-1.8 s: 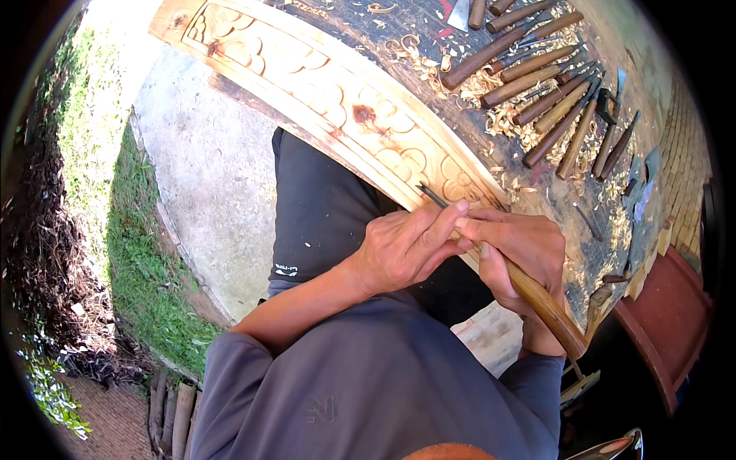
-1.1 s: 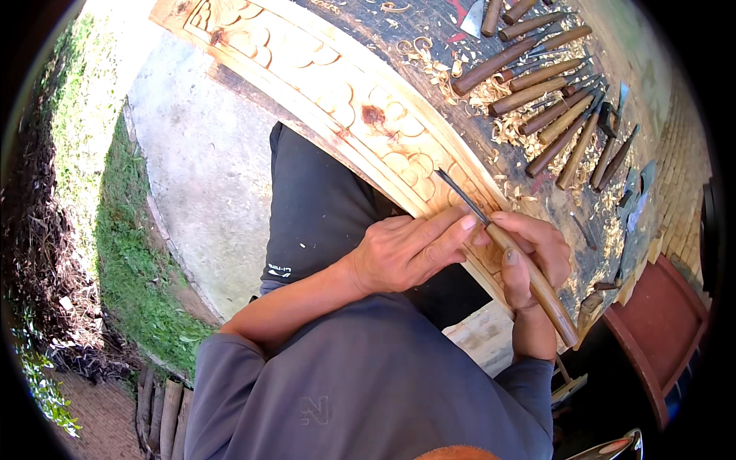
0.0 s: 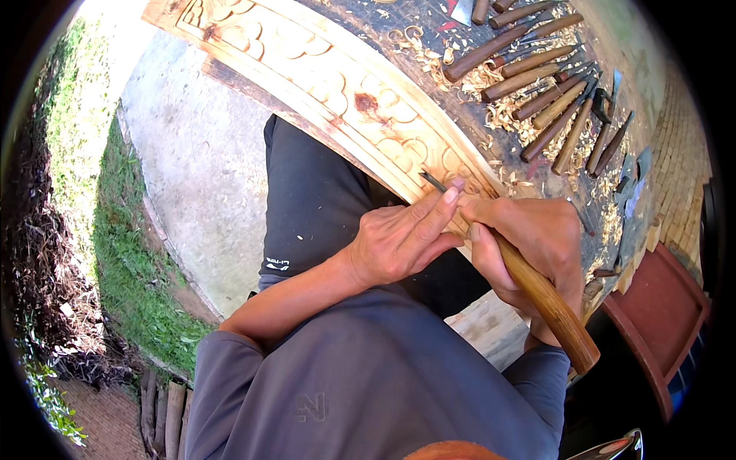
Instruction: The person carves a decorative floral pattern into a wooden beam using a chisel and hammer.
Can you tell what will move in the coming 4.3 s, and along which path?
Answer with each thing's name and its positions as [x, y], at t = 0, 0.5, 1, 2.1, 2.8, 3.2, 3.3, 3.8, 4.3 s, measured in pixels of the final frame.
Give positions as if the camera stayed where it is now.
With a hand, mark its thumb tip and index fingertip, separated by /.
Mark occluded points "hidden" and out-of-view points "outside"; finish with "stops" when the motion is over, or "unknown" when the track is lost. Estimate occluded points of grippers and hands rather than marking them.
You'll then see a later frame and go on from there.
long wooden-handled carving chisel: [511, 261] [517, 245] [518, 232] [519, 223] [486, 269] [462, 296] [463, 294] [468, 285] [480, 271]
left hand: [456, 233]/[455, 183] [456, 232]/[458, 182] [457, 233]/[457, 178] [448, 240]/[457, 195] [435, 232]/[445, 194] [428, 221]/[439, 192] [426, 220]/[439, 191] [434, 228]/[445, 191] [436, 227]/[445, 188]
right hand: [485, 232]/[474, 215] [489, 223]/[478, 207] [492, 218]/[478, 203] [523, 224]/[490, 180] [474, 255]/[459, 223] [451, 256]/[447, 228] [452, 254]/[446, 228] [452, 255]/[443, 230] [463, 244]/[450, 221]

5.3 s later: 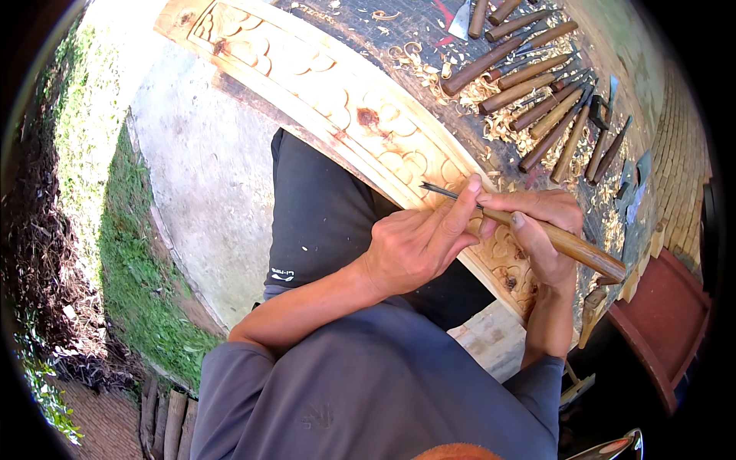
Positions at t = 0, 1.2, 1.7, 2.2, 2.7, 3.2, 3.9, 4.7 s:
long wooden-handled carving chisel: [527, 225] [532, 222] [527, 218] [541, 217] [529, 215] [525, 225] [554, 215] [520, 287]
left hand: [471, 234]/[472, 177] [469, 259]/[457, 167] [472, 258]/[461, 170] [469, 256]/[477, 175] [462, 255]/[470, 169] [470, 251]/[459, 168] [454, 241]/[470, 196] [421, 257]/[442, 239]
right hand: [511, 219]/[486, 197] [505, 207]/[476, 188] [495, 207]/[474, 190] [522, 216]/[497, 189] [509, 207]/[484, 191] [498, 213]/[477, 194] [575, 221]/[529, 200] [540, 288]/[487, 262]

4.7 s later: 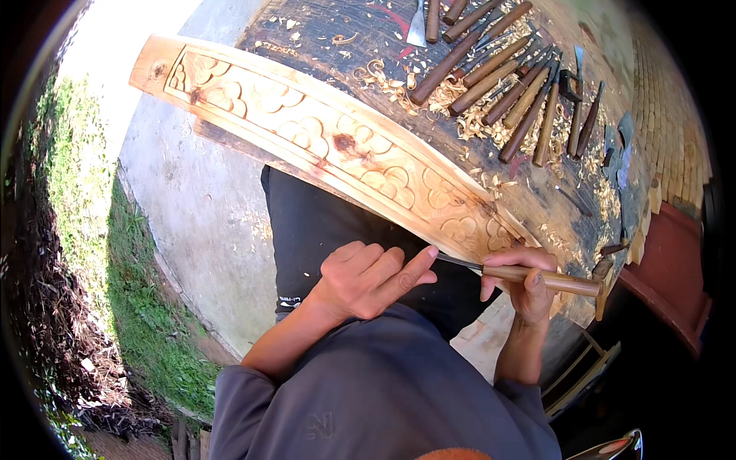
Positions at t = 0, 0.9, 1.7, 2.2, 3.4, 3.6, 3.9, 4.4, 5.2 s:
long wooden-handled carving chisel: [520, 275] [608, 182] [609, 116] [560, 223] [586, 290] [583, 299] [572, 308] [500, 304] [526, 303]
wooden beam with carved floral pattern: [369, 159] [369, 159] [369, 159] [370, 157] [459, 223] [476, 230] stops
left hand: [420, 264]/[435, 243] [398, 252]/[397, 247] [354, 216]/[349, 203] [361, 201]/[351, 107] [442, 256]/[474, 174] [449, 254]/[479, 190] [452, 285]/[472, 267] [444, 241]/[459, 222] [467, 261]/[509, 244]
right hand: [538, 272]/[485, 257] [605, 156]/[585, 141] [604, 96]/[588, 93] [566, 201]/[553, 181] [600, 279]/[589, 254] [596, 299]/[587, 268] [586, 309]/[577, 278] [486, 294]/[504, 271] [516, 301]/[514, 268]

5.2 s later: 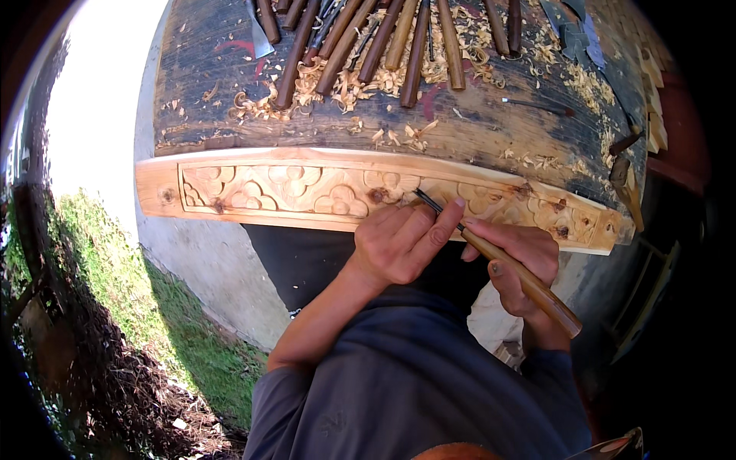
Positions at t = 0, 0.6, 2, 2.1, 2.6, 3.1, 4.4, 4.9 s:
long wooden-handled carving chisel: [499, 258] [500, 255] [507, 243] [508, 240] [505, 236] [492, 215] [520, 233] [519, 213]
left hand: [428, 228]/[458, 194] [435, 217]/[457, 190] [430, 215]/[450, 186] [430, 215]/[449, 185] [427, 217]/[444, 187] [429, 217]/[446, 181] [421, 211]/[440, 179] [421, 206]/[439, 178]
right hand: [483, 260]/[471, 221] [490, 243]/[469, 213] [498, 232]/[464, 209] [496, 229]/[464, 207] [492, 224]/[460, 207] [495, 231]/[466, 202] [486, 215]/[471, 195] [498, 211]/[472, 189]

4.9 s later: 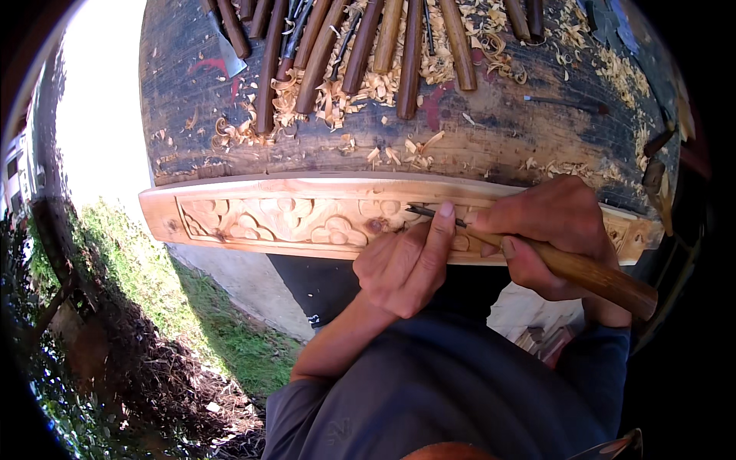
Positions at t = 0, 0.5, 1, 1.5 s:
long wooden-handled carving chisel: [535, 253] [518, 255] [502, 303] [500, 310]
left hand: [430, 226]/[447, 201] [432, 230]/[451, 205] [442, 251]/[458, 227] [438, 246]/[453, 223]
right hand: [512, 245]/[483, 223] [507, 258]/[487, 225] [489, 291]/[479, 263] [482, 285]/[475, 260]

